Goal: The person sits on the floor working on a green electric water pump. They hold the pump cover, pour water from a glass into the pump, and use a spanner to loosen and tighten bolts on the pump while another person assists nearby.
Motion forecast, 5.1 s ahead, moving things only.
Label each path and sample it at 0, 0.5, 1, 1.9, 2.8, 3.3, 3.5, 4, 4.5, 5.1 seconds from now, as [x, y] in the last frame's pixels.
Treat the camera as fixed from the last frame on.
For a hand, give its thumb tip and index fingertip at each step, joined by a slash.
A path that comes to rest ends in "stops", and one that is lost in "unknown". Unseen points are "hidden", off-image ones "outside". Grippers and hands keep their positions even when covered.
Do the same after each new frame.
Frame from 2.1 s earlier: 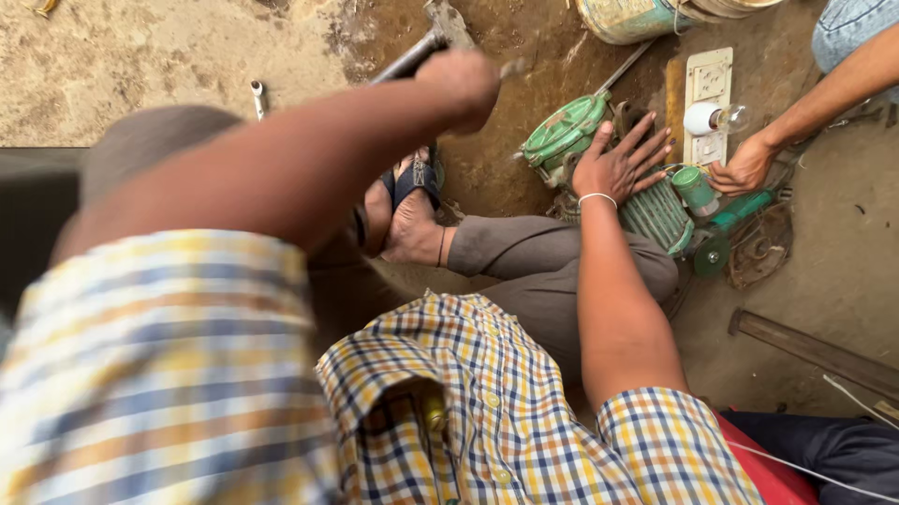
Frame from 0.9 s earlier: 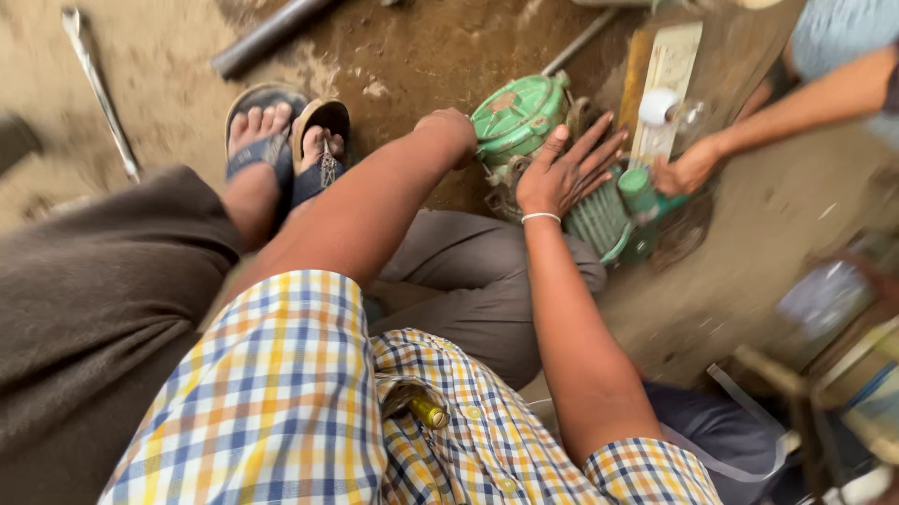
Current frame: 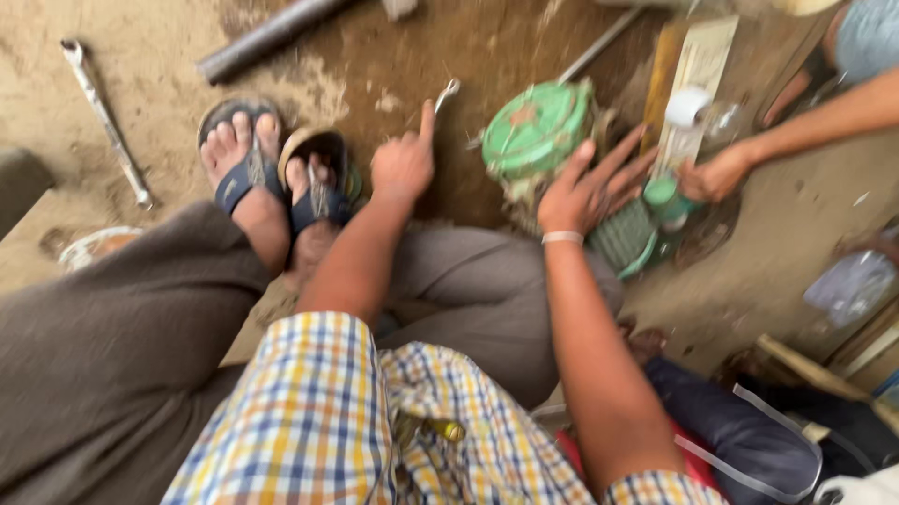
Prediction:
small silver spanner: [437, 107] [476, 124] [476, 130] hidden [462, 117] [463, 136] [460, 138] [472, 124] [465, 130] [458, 136]
left hand: [426, 147]/[441, 102] [462, 167]/[464, 153] [458, 168]/[458, 153] [468, 172]/[468, 155] [438, 146]/[453, 112] [441, 163]/[461, 124] [425, 170]/[455, 124] [455, 155]/[461, 121] [481, 163]/[480, 154] [427, 168]/[456, 127]

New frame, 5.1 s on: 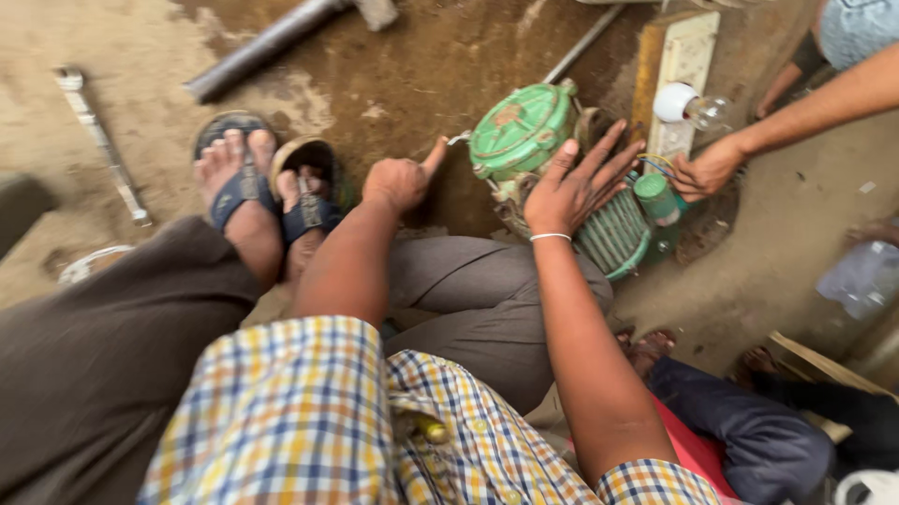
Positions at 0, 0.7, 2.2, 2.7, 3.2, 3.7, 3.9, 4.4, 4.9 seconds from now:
small silver spanner: [449, 142] [457, 136] [431, 121] [463, 132] [454, 136] [447, 140] [448, 142] [511, 67] [513, 64]
left hand: [420, 175]/[447, 133] [447, 173]/[444, 143] [407, 164]/[425, 116] [453, 172]/[450, 155] [469, 158]/[467, 150] [414, 178]/[438, 140] [409, 180]/[438, 140] [481, 102]/[488, 82] [560, 99]/[553, 85]
right hand: [573, 141]/[625, 123] [566, 133]/[620, 114] [563, 135]/[635, 137] [562, 129]/[629, 124] [557, 130]/[621, 122] [559, 132]/[625, 127] [563, 137]/[627, 127] [550, 127]/[619, 132] [543, 126]/[611, 130]

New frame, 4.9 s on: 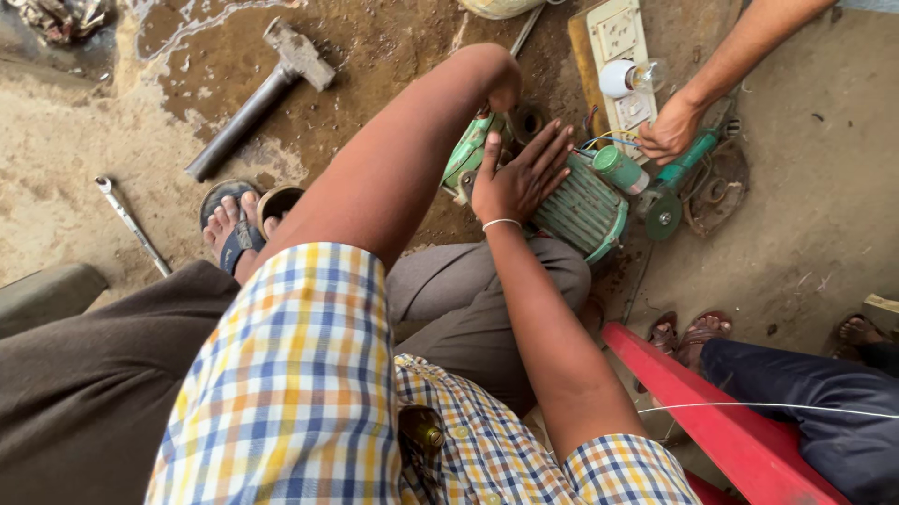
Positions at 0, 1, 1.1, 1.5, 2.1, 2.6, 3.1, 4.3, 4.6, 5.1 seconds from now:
small silver spanner: [458, 88] [460, 83] [471, 80] [469, 88] [467, 101] [466, 111] [463, 116] [465, 103] [468, 104] [475, 106]
left hand: [507, 106]/[500, 96] [443, 121]/[445, 95] [447, 120]/[453, 100] [472, 122]/[473, 114] [479, 135]/[474, 120] [452, 141]/[451, 125] [451, 140]/[450, 117] [459, 138]/[462, 104] [475, 140]/[474, 108] [472, 125]/[462, 122]

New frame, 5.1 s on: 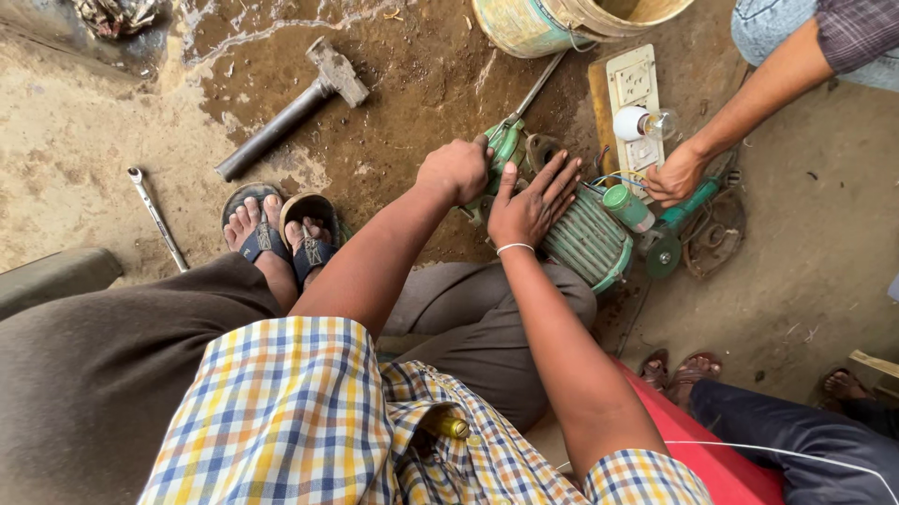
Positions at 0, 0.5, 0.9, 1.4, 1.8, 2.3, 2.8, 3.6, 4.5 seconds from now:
small silver spanner: [494, 135] [482, 145] [448, 118] [454, 180] [450, 184] [445, 188] [441, 193] [451, 144] hidden
left hand: [490, 152]/[481, 149] [470, 161]/[466, 146] [442, 154]/[435, 148] [441, 221]/[442, 209] [459, 213]/[464, 204] [463, 188]/[464, 182] [418, 222]/[430, 197] [441, 154]/[437, 168] [500, 166]/[505, 162]
right hand: [510, 165]/[567, 152] [510, 172]/[571, 158] [527, 166]/[586, 153] [551, 161]/[607, 147] [540, 162]/[596, 149] [527, 162]/[585, 148] [532, 162]/[588, 148] [545, 172]/[595, 154] [531, 177]/[583, 159]

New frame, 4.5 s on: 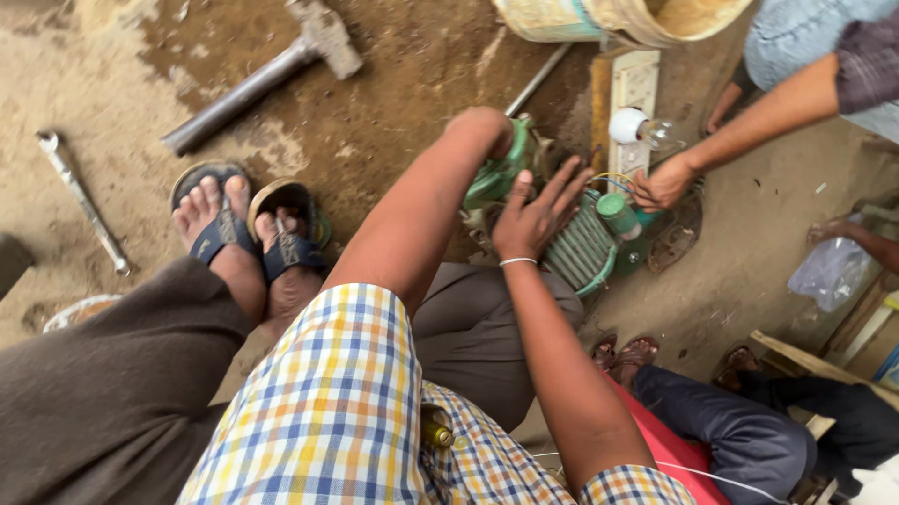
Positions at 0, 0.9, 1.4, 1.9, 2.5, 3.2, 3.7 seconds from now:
small silver spanner: hidden [591, 35] [467, 106] hidden hidden [470, 129] hidden
left hand: [489, 155]/[493, 149] [531, 85]/[556, 38] [447, 146]/[445, 136] [465, 163]/[467, 152] [452, 171]/[462, 155] [463, 162]/[453, 158] [462, 163]/[482, 135]
right hand: [525, 174]/[579, 160] [515, 170]/[577, 161] [531, 174]/[595, 175] [527, 177]/[591, 160] [517, 171]/[580, 155] stops

